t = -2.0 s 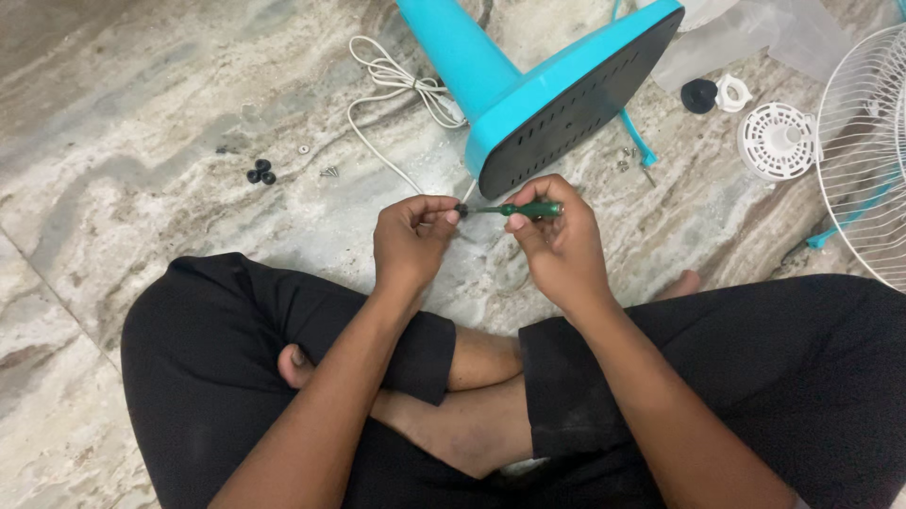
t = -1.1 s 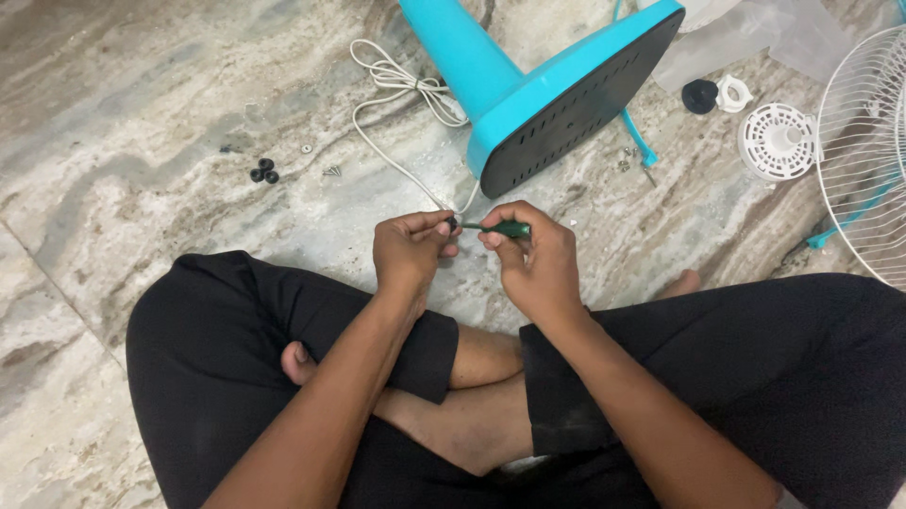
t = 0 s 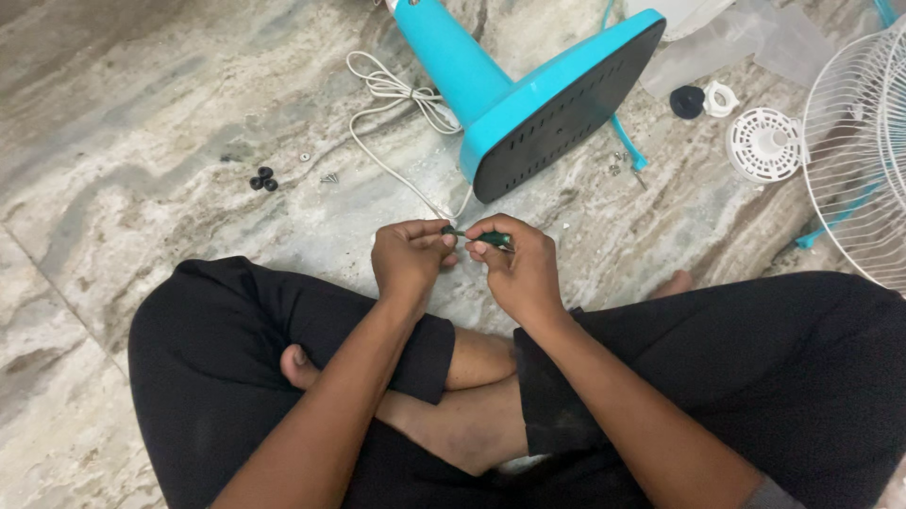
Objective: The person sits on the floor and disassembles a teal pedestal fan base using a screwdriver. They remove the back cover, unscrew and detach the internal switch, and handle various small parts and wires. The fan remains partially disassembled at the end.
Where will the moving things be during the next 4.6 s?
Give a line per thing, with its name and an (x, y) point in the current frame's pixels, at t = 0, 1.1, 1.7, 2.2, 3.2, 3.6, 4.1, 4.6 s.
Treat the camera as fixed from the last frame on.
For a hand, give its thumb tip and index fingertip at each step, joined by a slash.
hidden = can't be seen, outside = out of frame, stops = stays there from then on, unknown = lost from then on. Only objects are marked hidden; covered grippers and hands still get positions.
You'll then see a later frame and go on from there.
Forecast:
green-handled screwdriver: (487, 238) (510, 235) (510, 230) (505, 227) (289, 173) (276, 171) (313, 167) (343, 174)
small black rubber foot: (447, 230) (467, 249) (475, 241) (474, 238) (267, 178) (259, 179) hidden hidden
small metal screw: hidden (441, 244) hidden hidden (237, 164) (258, 168) (284, 173) (312, 179)
left hand: (453, 236)/(449, 226) (471, 265)/(464, 240) (442, 253)/(446, 242) (443, 232)/(443, 226) (242, 167)/(236, 160) (245, 170)/(241, 163) (275, 177)/(271, 173) (310, 181)/(310, 176)
right hand: (478, 245)/(469, 238) (471, 249)/(470, 241) (483, 242)/(472, 235) (478, 236)/(465, 226) (272, 179)/(270, 169) (272, 179)/(271, 175) (280, 174)/(285, 164) (301, 179)/(302, 169)

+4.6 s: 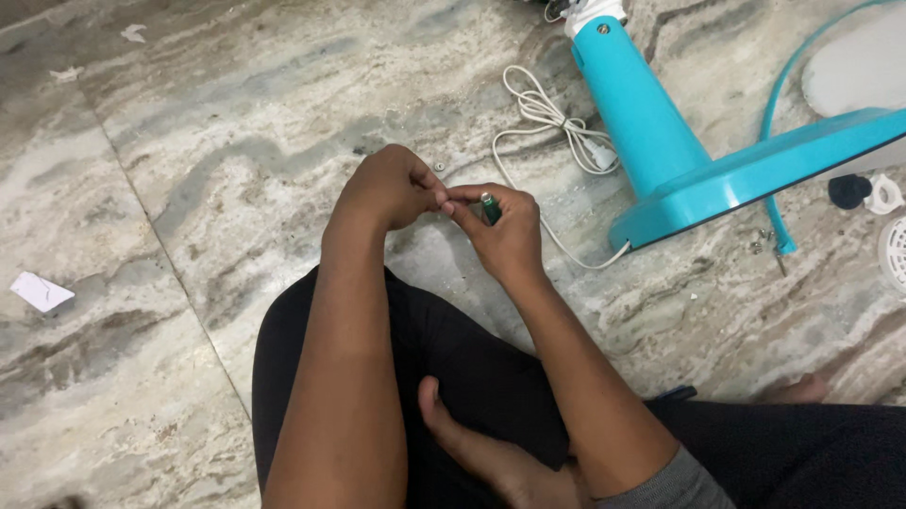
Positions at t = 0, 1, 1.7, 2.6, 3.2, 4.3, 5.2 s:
green-handled screwdriver: (490, 208) (509, 202) (497, 200) (503, 186) (504, 184) (500, 186) (469, 188)
small metal screw: (443, 201) (469, 194) (463, 192) (463, 192) (463, 192) (463, 192) hidden
small metal washer: (426, 190) (465, 197) hidden hidden hidden hidden (440, 164)
left hand: (441, 203)/(440, 197) (470, 189)/(466, 183) (427, 162)/(428, 158) (423, 159)/(433, 156) (419, 152)/(428, 153) (437, 159)/(436, 162) (428, 154)/(429, 157)
right hand: (444, 204)/(446, 192) (477, 192)/(476, 181) (496, 205)/(480, 191) (496, 187)/(481, 176) (497, 189)/(482, 175) (493, 188)/(480, 175) (488, 185)/(454, 165)

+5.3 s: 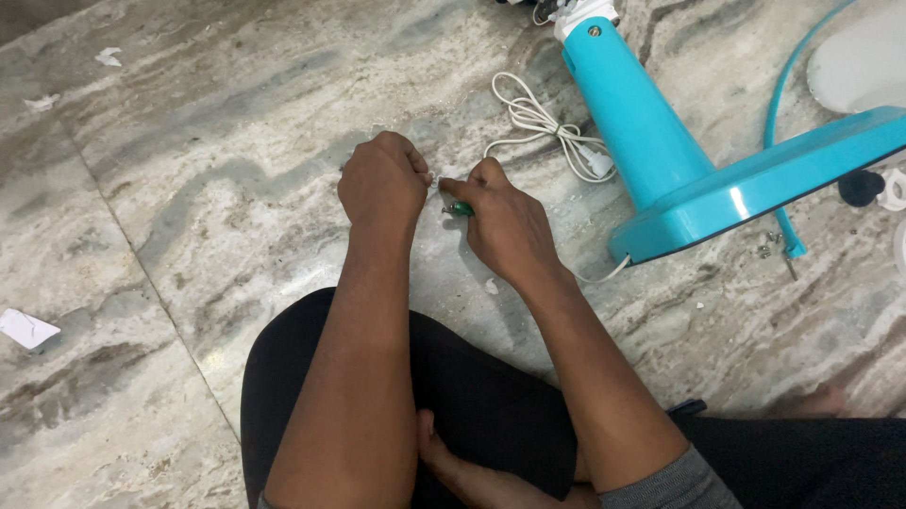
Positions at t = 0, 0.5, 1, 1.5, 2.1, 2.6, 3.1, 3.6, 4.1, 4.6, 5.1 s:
green-handled screwdriver: (460, 209) (501, 180) (540, 224) (727, 338) outside (839, 225) (820, 247) (820, 242) (821, 232) (812, 234) (856, 234)
teal fan body with motor: (687, 178) (687, 178) (687, 178) (687, 178) (692, 181) (598, 151) (577, 144) stops
black base cover plate: hidden hidden (740, 190) (740, 190) (734, 204) (624, 206) (597, 203) (597, 203) (611, 204) (617, 217) (632, 237)
left hand: (420, 175)/(418, 177) (433, 155)/(422, 153) (493, 176)/(484, 170) (621, 278)/(609, 257) (705, 288)/(683, 215) (572, 252)/(570, 189) (523, 229)/(506, 221) (538, 237)/(505, 229) (553, 242)/(518, 235) (553, 246)/(520, 249) (531, 250)/(537, 272)
right hand: (479, 205)/(442, 188) (485, 177)/(476, 156) (514, 225)/(533, 214) (705, 328)/(737, 329) outside/(856, 215) (824, 207)/(801, 177) (810, 222)/(779, 200) (795, 224)/(771, 206) (791, 218)/(776, 206) (793, 216)/(781, 213) (820, 225)/(792, 233)

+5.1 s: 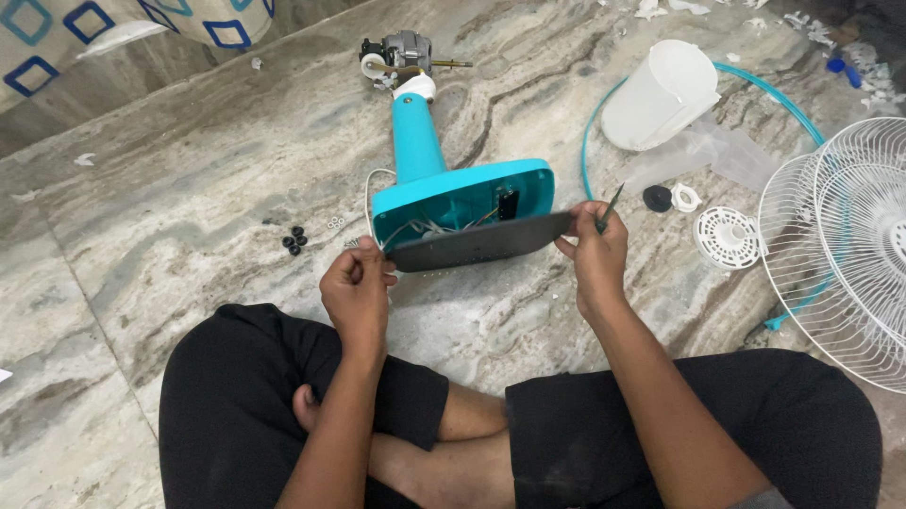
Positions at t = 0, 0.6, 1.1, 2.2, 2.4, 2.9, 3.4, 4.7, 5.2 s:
green-handled screwdriver: (609, 211) (598, 237) (591, 245) (322, 212) (340, 241) (365, 238) (383, 239) (493, 303) (480, 307)
black base cover plate: (481, 242) (488, 275) (463, 302) (205, 160) (214, 168) stops
left hand: (372, 241)/(387, 262) (403, 283)/(370, 268) (365, 333)/(336, 302) (137, 206)/(131, 203) (165, 206)/(155, 204) (159, 197)/(169, 206) (171, 154)/(141, 153) (434, 251)/(428, 250) (450, 265)/(438, 269)
right hand: (586, 208)/(572, 217) (571, 242)/(557, 244) (563, 271)/(542, 251) (288, 214)/(273, 212) (307, 242)/(294, 244) (337, 242)/(324, 247) (359, 249)/(351, 253) (478, 318)/(496, 313) (474, 325)/(494, 321)

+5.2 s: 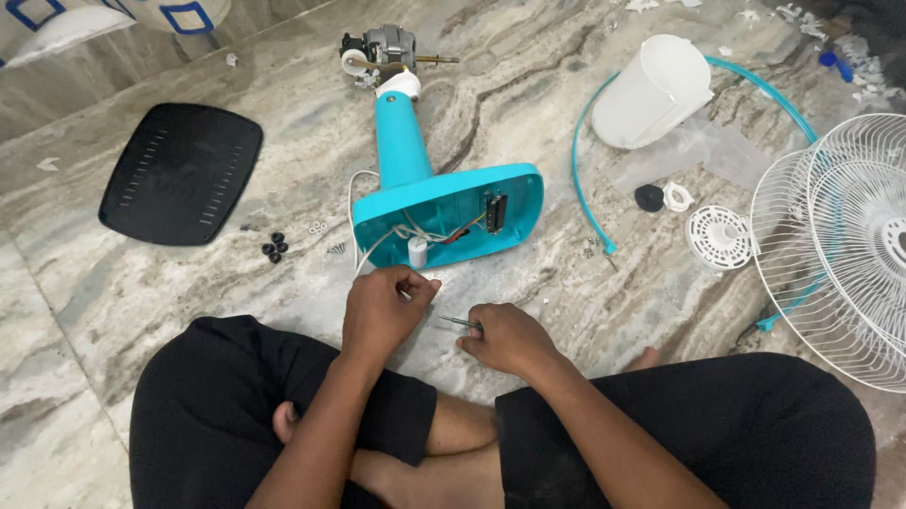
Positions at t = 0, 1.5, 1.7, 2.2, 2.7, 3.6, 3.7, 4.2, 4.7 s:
green-handled screwdriver: (467, 325) (475, 308) (483, 288) (485, 290) (481, 301) (715, 276) (767, 277) (715, 245) (773, 261)
left hand: (434, 285)/(422, 288) (423, 285)/(411, 271) (422, 276)/(396, 244) (423, 273)/(409, 249) (426, 271)/(414, 250) (606, 285)/(601, 262) (625, 280)/(620, 258) (682, 255)/(675, 247) (685, 243)/(679, 234)
right hand: (461, 345)/(482, 339) (481, 315)/(478, 312) (479, 291)/(483, 295) (478, 302)/(477, 302) (477, 309)/(475, 306) (715, 301)/(688, 293) (754, 299)/(728, 288) (712, 262)/(699, 253) (764, 271)/(754, 273)

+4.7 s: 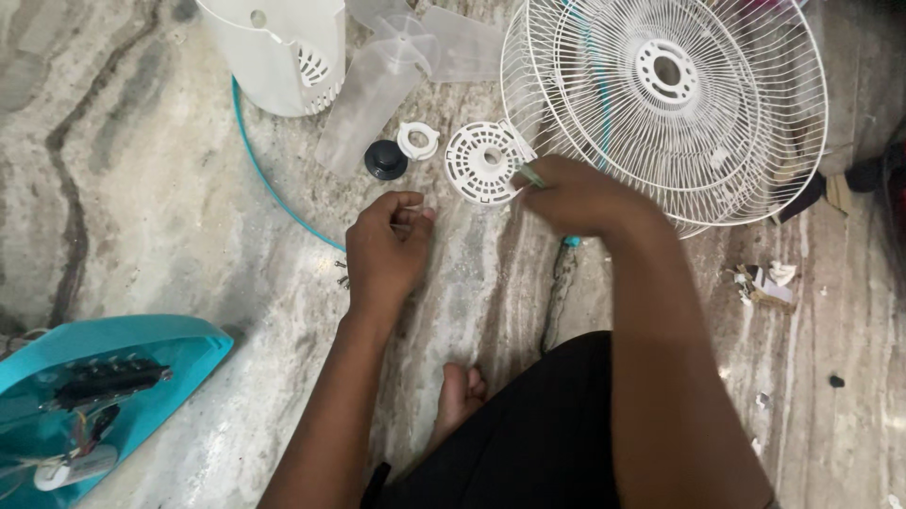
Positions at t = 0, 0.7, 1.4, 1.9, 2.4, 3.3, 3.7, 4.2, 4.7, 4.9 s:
green-handled screwdriver: (531, 175) (613, 117) (427, 200) (466, 164) (394, 203) (249, 353) (205, 380) (172, 378) (155, 404) (157, 410)
white wire front fan grille: (674, 85) (735, 39) (761, 14) stops
left hand: (426, 212)/(418, 199) (423, 206)/(415, 193) (335, 179)/(317, 162) (307, 186)/(298, 158) (270, 289)/(267, 269) (36, 496)/(25, 469) (6, 506)/outside (64, 446)/(11, 398) (85, 450)/(18, 404) (80, 453)/(18, 408)
right hand: (525, 196)/(523, 194) (586, 150)/(564, 136) (434, 217)/(414, 202) (462, 178)/(446, 169) (386, 221)/(366, 217) (224, 372)/(209, 340) (212, 427)/(201, 385) (184, 422)/(189, 402) (176, 435)/(178, 428) (174, 436)/(178, 431)

